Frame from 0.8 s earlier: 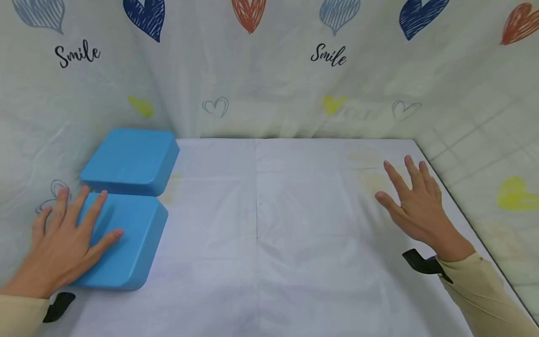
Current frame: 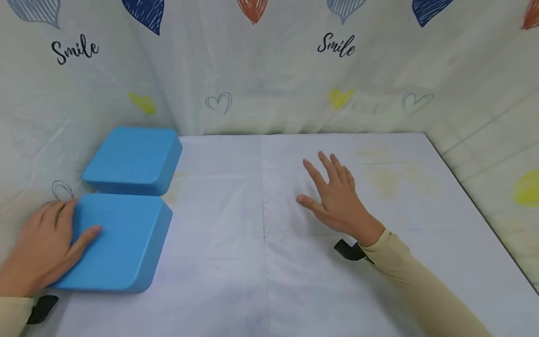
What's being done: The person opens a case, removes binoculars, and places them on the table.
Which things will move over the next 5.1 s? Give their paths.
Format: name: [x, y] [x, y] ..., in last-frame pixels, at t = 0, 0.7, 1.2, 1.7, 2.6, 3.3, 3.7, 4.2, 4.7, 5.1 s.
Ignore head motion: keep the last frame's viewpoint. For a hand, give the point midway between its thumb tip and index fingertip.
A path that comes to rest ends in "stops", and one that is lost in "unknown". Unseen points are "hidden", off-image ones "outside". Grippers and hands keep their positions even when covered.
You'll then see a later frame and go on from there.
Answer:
blue case lid: [111, 242] [110, 242] [116, 245] [126, 246] [154, 246] [186, 239] [205, 233] [218, 224] [241, 218] [260, 215]
blue case base: [119, 256] [117, 255] [123, 257] [132, 257] [158, 256] [189, 249] [207, 242] [220, 234] [242, 228] [260, 225]
left hand: [92, 212] [87, 238] [95, 239] [103, 239] [125, 239] [159, 235] [179, 230] [191, 222] [215, 217] [235, 214]
right hand: [308, 179] [230, 202] [195, 225] [184, 237] [201, 233] [231, 227] [248, 221] [257, 213] [281, 208] [299, 206]

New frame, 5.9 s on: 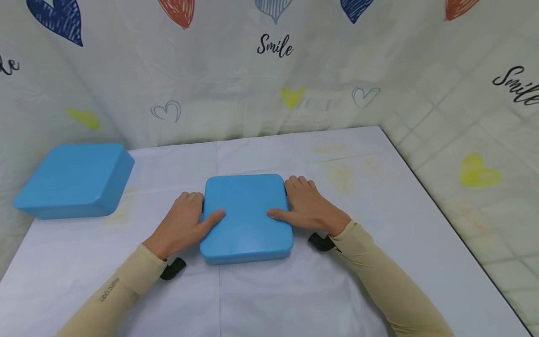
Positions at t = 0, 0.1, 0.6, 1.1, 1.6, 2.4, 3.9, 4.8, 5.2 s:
blue case lid: [246, 215] [250, 214] [264, 207] [271, 203] [281, 199] [293, 194] [322, 210] stops
blue case base: [247, 226] [250, 224] [264, 217] [271, 213] [281, 209] [293, 204] [321, 219] stops
left hand: [218, 216] [222, 214] [238, 205] [245, 202] [254, 197] [267, 193] [293, 211] [285, 194] [284, 190]
right hand: [283, 201] [286, 200] [299, 194] [305, 189] [313, 184] [324, 180] [353, 195] [358, 185] [360, 184]

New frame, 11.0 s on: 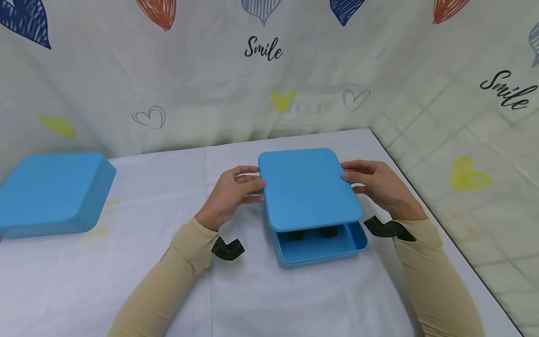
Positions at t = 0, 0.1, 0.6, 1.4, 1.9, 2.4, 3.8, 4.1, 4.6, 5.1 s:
blue case lid: [308, 188] [309, 186] [306, 178] [303, 168] [298, 162] [293, 158] [290, 149] [289, 150] stops
left hand: [269, 176] [269, 175] [269, 166] [267, 154] [262, 150] [258, 149] [258, 141] [260, 142] [261, 143] [261, 147]
right hand: [350, 171] [350, 169] [350, 165] [345, 155] [339, 149] [333, 144] [326, 136] [325, 138] [325, 138] [324, 143]

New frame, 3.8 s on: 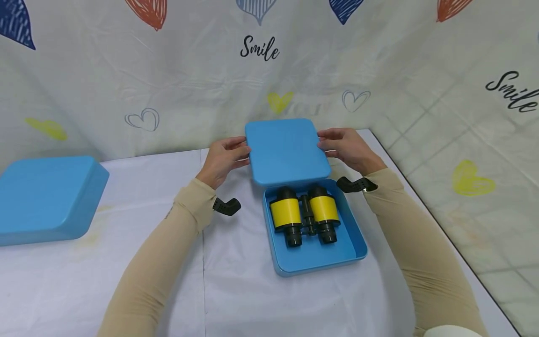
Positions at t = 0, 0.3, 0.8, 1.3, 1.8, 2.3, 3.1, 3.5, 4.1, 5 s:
blue case lid: [287, 152] [287, 152] [287, 153] [287, 156] [288, 160] [287, 161] [287, 165] stops
left hand: [255, 143] [256, 144] [258, 145] [258, 149] [260, 154] [260, 157] [260, 163] [261, 167] stops
right hand: [325, 138] [324, 140] [324, 140] [323, 145] [324, 150] [323, 154] [323, 157] [322, 159] [324, 159] [331, 162]

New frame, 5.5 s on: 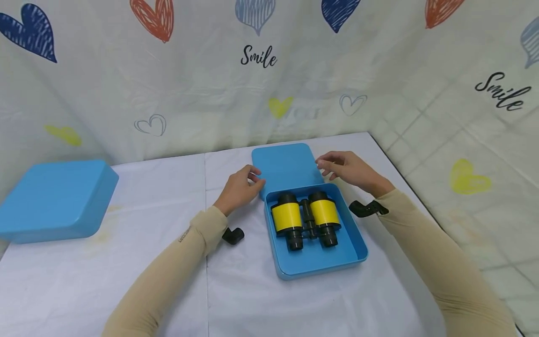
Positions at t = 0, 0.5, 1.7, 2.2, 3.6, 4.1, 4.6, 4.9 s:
left hand: [269, 177] [271, 186] [274, 204] [278, 213] [271, 213] stops
right hand: [325, 162] [324, 172] [321, 209] [334, 217] [314, 214] [311, 218] [307, 221] [306, 222]

